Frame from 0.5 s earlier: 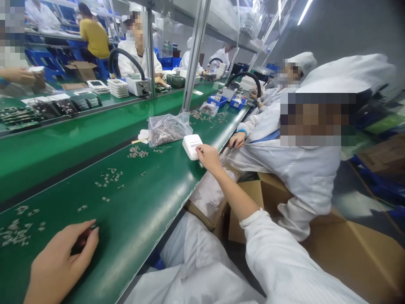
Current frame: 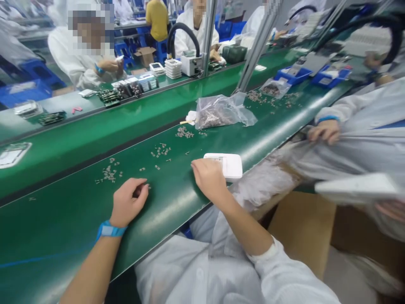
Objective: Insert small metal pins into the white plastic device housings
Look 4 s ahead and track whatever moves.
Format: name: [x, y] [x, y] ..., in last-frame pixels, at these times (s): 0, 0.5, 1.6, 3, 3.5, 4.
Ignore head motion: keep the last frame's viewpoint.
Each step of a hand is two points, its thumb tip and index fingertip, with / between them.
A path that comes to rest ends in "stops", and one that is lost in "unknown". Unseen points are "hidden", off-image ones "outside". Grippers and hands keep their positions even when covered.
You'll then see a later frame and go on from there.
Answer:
white plastic device housing: [223, 167] [170, 197] [159, 203] [169, 194] [169, 194] [178, 205]
small metal pin: hidden hidden hidden [185, 156] [191, 175] [188, 193]
left hand: [145, 187]/[146, 184] [158, 198]/[152, 197] [150, 198]/[143, 200] [160, 206]/[150, 214] [161, 196]/[147, 206] [173, 215]/[165, 235]
right hand: [194, 165]/[192, 166] [168, 211]/[158, 211] [156, 193]/[158, 193] [187, 155]/[186, 158] [192, 179]/[193, 176] [194, 198]/[188, 197]

